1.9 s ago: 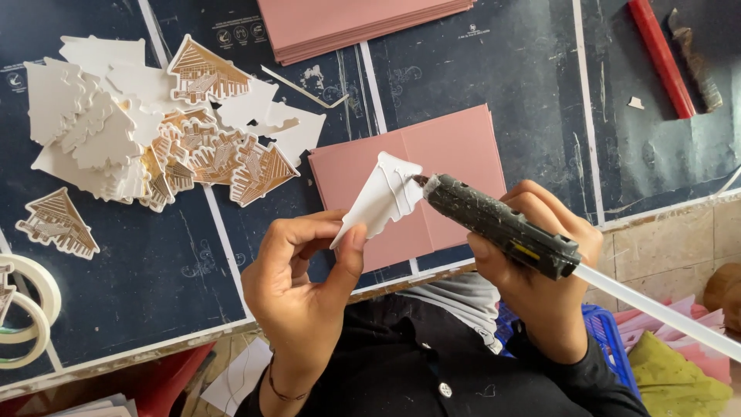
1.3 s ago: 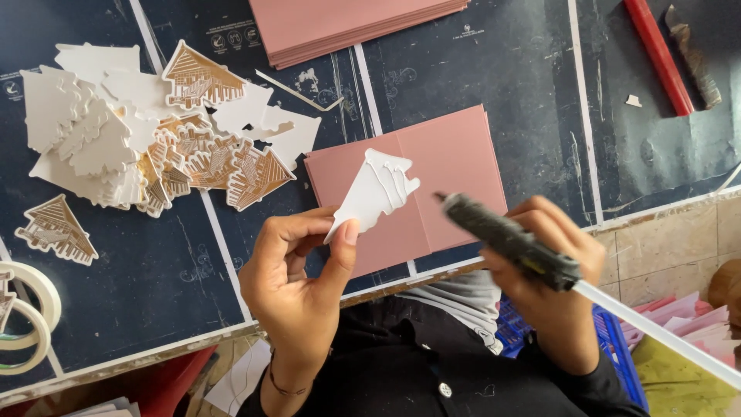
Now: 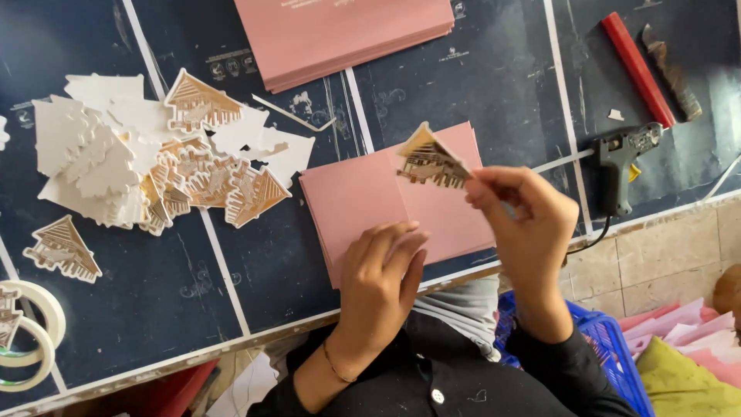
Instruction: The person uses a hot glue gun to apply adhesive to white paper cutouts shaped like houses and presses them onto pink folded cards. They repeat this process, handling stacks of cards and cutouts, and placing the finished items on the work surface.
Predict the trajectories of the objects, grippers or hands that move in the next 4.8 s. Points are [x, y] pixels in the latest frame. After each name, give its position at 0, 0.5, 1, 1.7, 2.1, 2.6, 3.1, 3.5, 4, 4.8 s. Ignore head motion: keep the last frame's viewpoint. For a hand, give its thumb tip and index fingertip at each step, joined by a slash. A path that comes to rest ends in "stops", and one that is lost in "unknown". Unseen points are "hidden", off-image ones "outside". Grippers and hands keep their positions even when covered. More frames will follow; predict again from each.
white and gold house cutout: [434, 162] [400, 212] [396, 216] [392, 213] [393, 211] [393, 211] [393, 210] [395, 213] [391, 220] [383, 233]
left hand: [421, 250]/[424, 234] [380, 242]/[370, 249] [379, 241]/[368, 256] [378, 241]/[368, 256] [378, 242]/[369, 255] [378, 241]/[368, 256] [378, 243]/[368, 256] [393, 227]/[349, 185] [461, 201]/[434, 126] [282, 214]/[260, 179]
right hand: [468, 183]/[473, 181] [444, 219]/[446, 214] [430, 230]/[439, 220] [428, 228]/[430, 216] [427, 228]/[428, 216] [428, 228]/[430, 216] [424, 228]/[429, 218] [426, 225]/[427, 223] [499, 199]/[504, 205] [610, 193]/[643, 210]

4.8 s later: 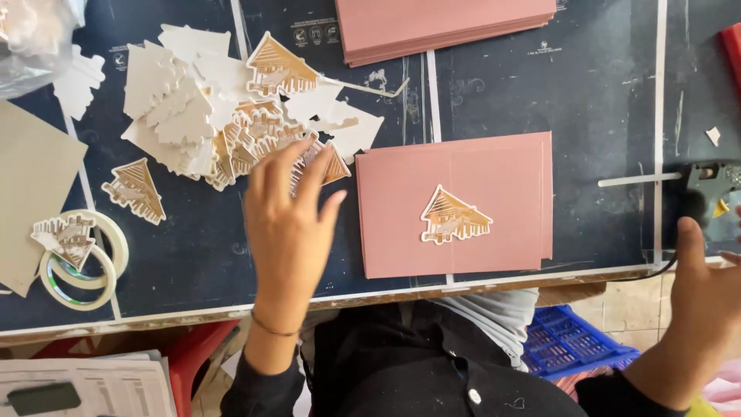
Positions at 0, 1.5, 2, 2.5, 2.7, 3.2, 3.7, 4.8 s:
black hot glue gun: [706, 191] [541, 268] [541, 268] [530, 281] [537, 286] [558, 260] [540, 277] [546, 268]
white and gold house cutout: [321, 167] [449, 220] [452, 221] [442, 203] [442, 201] [453, 218] [440, 204] [438, 203]
left hand: [343, 187]/[331, 149] [426, 231]/[430, 227] [432, 229]/[435, 225] [416, 214]/[418, 204] [415, 210]/[418, 203] [428, 224]/[430, 219] [410, 212]/[413, 205] [407, 211]/[408, 201]
right hand: [686, 220]/[721, 245] [513, 282]/[518, 261] [513, 276]/[519, 261] [498, 276]/[515, 278] [504, 284]/[520, 281] [526, 267]/[539, 257] [506, 275]/[529, 276] [516, 267]/[539, 272]

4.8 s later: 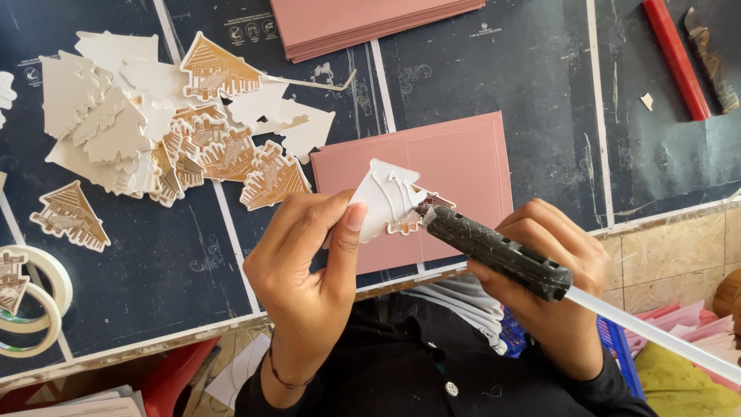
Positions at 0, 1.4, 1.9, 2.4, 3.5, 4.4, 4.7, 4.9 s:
black hot glue gun: [498, 250] [647, 150] stops
white and gold house cutout: [386, 198] [416, 148] [548, 124] [631, 144] [414, 224] [407, 218] stops
pink folded card: [375, 19] [375, 19] hidden hidden [409, 192] stops
left hand: [354, 210]/[356, 199] [421, 160]/[418, 168] unknown
right hand: [471, 253]/[495, 254] [461, 184]/[462, 178] [597, 151]/[606, 157] [656, 172]/[676, 173] [444, 219]/[451, 207] [441, 214]/[442, 202] stops

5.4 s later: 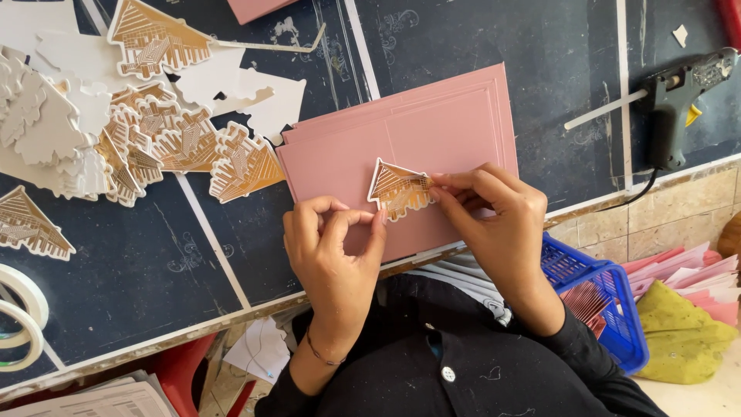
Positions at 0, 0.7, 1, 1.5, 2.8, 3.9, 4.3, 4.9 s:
black hot glue gun: [677, 96] [677, 96] [677, 96] [677, 96] [684, 98] [670, 174] [532, 249] [498, 265]
white and gold house cutout: [245, 163] [245, 163] [245, 163] [245, 163] [245, 163] [236, 164] [224, 190] [375, 212]
pink folded card: [261, 8] [261, 8] [261, 8] [261, 8] hidden [414, 175] stops
left hand: [380, 206]/[368, 225] [380, 208]/[369, 225] [382, 212]/[365, 228] [499, 231]/[463, 103] unknown
right hand: [434, 190]/[439, 178] [433, 188]/[438, 181] [433, 189]/[438, 183] [496, 155]/[514, 131] [650, 124]/[707, 108] [652, 221]/[594, 176] [514, 260]/[479, 223] [459, 265]/[478, 245]

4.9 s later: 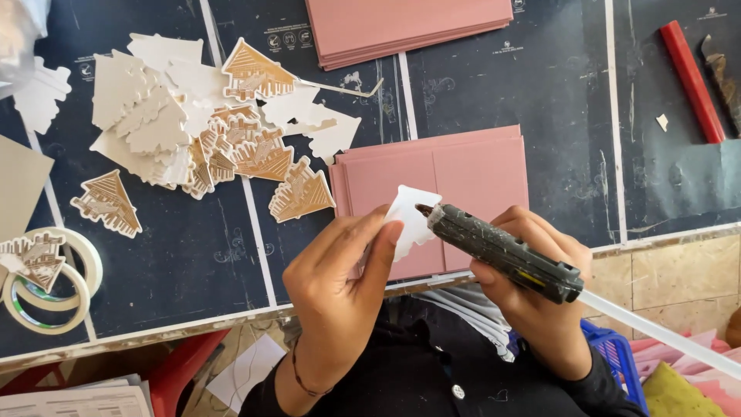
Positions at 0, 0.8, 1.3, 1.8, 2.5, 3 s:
black hot glue gun: [505, 251] [490, 259] [505, 241] [500, 246] [673, 173] [672, 171]
white and gold house cutout: [410, 217] [396, 202] [408, 211] [396, 200] [404, 194] [429, 208]
left hand: [395, 228]/[392, 213] [374, 214]/[371, 197] [391, 217]/[386, 199] [372, 209]/[370, 190] [394, 205]/[382, 209] [429, 219]/[415, 223]
right hand: [473, 263]/[487, 257] [464, 267]/[486, 264] [474, 249]/[499, 255] [471, 250]/[497, 257] [645, 189]/[685, 180] [445, 243]/[447, 233]

